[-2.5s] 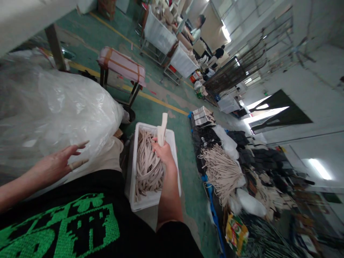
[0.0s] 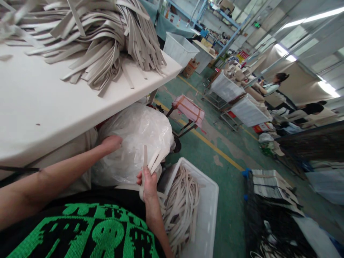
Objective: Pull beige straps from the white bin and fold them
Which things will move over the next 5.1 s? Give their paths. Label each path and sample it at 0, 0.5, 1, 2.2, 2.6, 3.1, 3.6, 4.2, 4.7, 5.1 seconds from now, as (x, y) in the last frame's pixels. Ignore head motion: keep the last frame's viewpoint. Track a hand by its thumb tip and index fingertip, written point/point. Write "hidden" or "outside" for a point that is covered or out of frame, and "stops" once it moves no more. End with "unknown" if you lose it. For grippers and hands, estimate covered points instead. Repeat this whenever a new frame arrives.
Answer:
bunch of beige straps: (150, 165) (152, 162) (146, 153) (163, 160) (164, 179) (156, 179) (149, 179) (177, 156) (158, 177) (147, 175)
left hand: (121, 148)/(119, 146) (128, 151)/(127, 153) (125, 175)/(122, 177) (129, 164)/(126, 165) (138, 184)/(133, 186) (139, 208)/(139, 211) (138, 205)/(140, 205) (137, 197)/(133, 197) (133, 152)/(134, 152) (137, 155)/(138, 155)
right hand: (145, 165)/(141, 174) (149, 161)/(143, 163) (138, 154)/(133, 158) (156, 162)/(151, 166) (156, 184)/(151, 189) unknown

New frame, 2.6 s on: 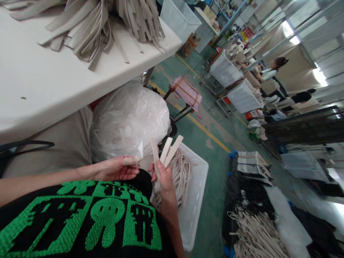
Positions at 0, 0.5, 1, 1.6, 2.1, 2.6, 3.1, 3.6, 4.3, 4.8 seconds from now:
bunch of beige straps: (164, 156) (156, 157) (149, 158) (176, 136) (159, 154) (148, 152) (147, 151) (146, 151) (145, 150) (150, 148)
left hand: (140, 160)/(135, 162) (143, 179)/(142, 181) (142, 176)/(143, 177) (140, 170)/(136, 171) (133, 132)/(134, 132) (137, 135)/(138, 135) (139, 135)/(138, 135) (138, 135)/(137, 135) (142, 142)/(139, 142) (143, 139)/(139, 138)

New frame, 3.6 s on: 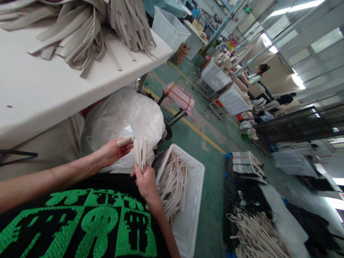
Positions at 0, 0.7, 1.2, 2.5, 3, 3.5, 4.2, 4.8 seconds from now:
bunch of beige straps: (140, 156) (139, 155) (144, 152) (179, 187) (169, 178) (165, 175) (170, 170) (165, 172)
left hand: (132, 140)/(130, 140) (135, 147)/(133, 147) (136, 144)/(132, 143) (189, 170)/(178, 174) (169, 175)/(160, 177) (170, 164)/(162, 165) (171, 167)/(161, 170) (167, 158)/(160, 158)

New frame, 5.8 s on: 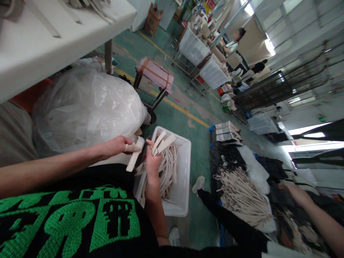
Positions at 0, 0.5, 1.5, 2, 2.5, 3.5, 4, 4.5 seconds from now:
bunch of beige straps: (157, 147) (160, 147) (138, 136) (136, 133) (151, 129) (207, 154) (186, 164) (184, 158)
left hand: (142, 152)/(137, 155) (143, 145)/(141, 160) (121, 134)/(123, 143) (125, 148)/(132, 155) (118, 136)/(122, 151) (128, 155)/(130, 152) (103, 141)/(108, 142) (101, 150)/(98, 145)
right hand: (147, 146)/(144, 144) (143, 150)/(138, 152) (124, 141)/(121, 150) unknown

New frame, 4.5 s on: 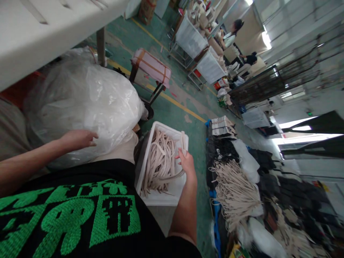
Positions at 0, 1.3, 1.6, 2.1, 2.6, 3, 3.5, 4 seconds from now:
bunch of beige straps: (182, 152) (146, 128) (136, 131) (128, 129) (119, 132) (109, 134) (107, 131) (105, 135)
left hand: (99, 145)/(95, 141) (96, 123)/(97, 125) (87, 113)/(94, 110) (116, 138)/(115, 146) (102, 117)/(99, 122) (98, 114)/(96, 116) (104, 119)/(95, 123) (107, 138)/(97, 140)
right hand: (179, 150)/(177, 150) (129, 130)/(130, 134) (119, 137)/(122, 142) (115, 136)/(114, 141) (118, 137)/(107, 147) (105, 143)/(105, 160) (103, 139)/(103, 155) (101, 142)/(102, 158)

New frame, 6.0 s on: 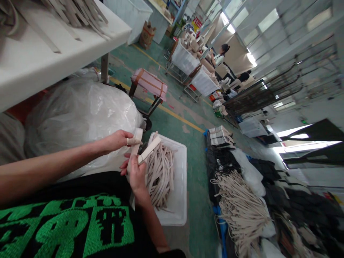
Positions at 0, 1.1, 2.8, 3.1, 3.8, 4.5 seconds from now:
bunch of beige straps: (141, 153) (135, 151) (154, 151) (142, 152) (105, 157) (103, 158)
left hand: (141, 145)/(135, 144) (132, 150)/(120, 154) (80, 146)/(85, 145) (100, 139)/(98, 138) (115, 129)/(119, 130) (107, 121)/(107, 122)
right hand: (133, 154)/(123, 160) (123, 155)/(114, 161) (156, 146)/(152, 146) (137, 149)/(132, 151) unknown

